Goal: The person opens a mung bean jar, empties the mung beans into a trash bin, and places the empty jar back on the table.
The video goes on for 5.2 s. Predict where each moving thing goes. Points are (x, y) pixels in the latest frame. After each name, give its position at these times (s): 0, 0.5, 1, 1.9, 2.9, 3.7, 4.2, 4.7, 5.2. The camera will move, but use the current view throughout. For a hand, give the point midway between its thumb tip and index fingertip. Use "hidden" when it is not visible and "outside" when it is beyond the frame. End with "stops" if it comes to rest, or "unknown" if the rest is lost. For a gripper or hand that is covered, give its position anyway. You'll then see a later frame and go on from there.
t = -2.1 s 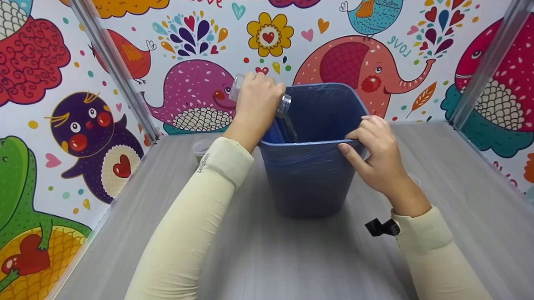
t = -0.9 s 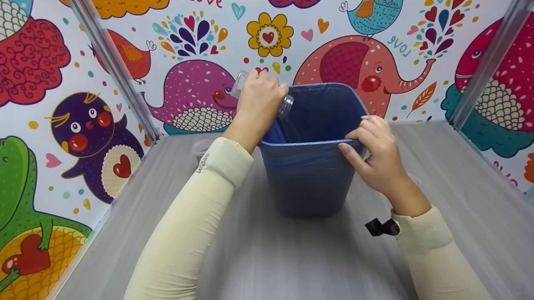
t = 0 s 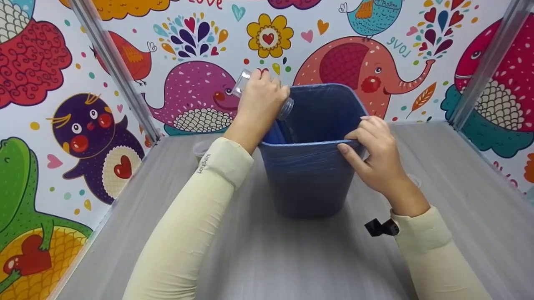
clear open mung bean jar: (262, 95) (263, 95) (264, 94) (268, 94) (276, 93) (268, 91) (257, 89) (250, 97) (231, 110)
left hand: (276, 102) (276, 103) (275, 101) (281, 102) (291, 96) (281, 94) (279, 87) (266, 92) (247, 102)

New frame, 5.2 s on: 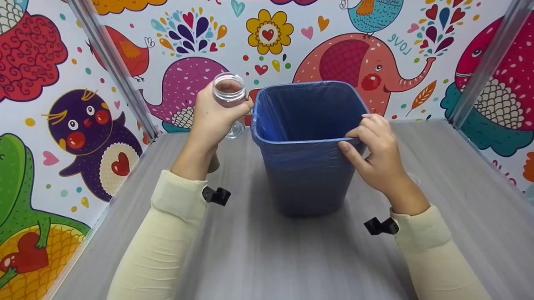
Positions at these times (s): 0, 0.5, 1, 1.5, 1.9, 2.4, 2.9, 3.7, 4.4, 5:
clear open mung bean jar: (230, 107) (221, 134) (231, 164) (242, 183) (265, 207) (293, 221) (320, 227) (355, 217) (371, 204) (374, 200)
left hand: (246, 99) (234, 124) (243, 155) (257, 177) (281, 206) (308, 222) (336, 230) (368, 221) (383, 203) (385, 184)

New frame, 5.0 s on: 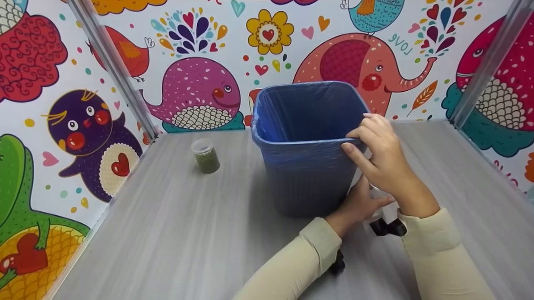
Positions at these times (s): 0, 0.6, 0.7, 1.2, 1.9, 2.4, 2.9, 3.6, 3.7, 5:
left hand: (386, 184) (385, 177) (383, 177) (382, 178) (377, 197) (358, 216) (331, 222) (281, 213) (275, 210) (195, 158)

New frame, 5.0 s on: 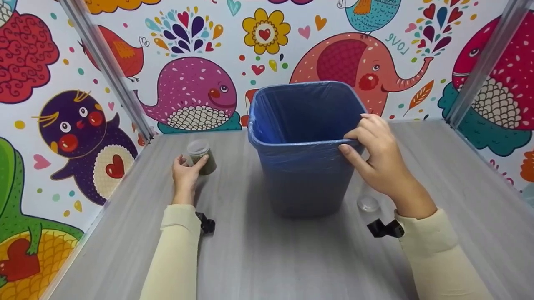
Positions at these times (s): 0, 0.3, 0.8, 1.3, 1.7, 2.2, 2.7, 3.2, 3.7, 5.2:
lidded jar of mung beans: (201, 157) (202, 157) (203, 156) (204, 157) (205, 161) (205, 164) (208, 170) (217, 178) (230, 185) (269, 226)
left hand: (192, 160) (193, 154) (197, 152) (203, 154) (206, 159) (209, 164) (212, 170) (222, 176) (235, 186) (277, 232)

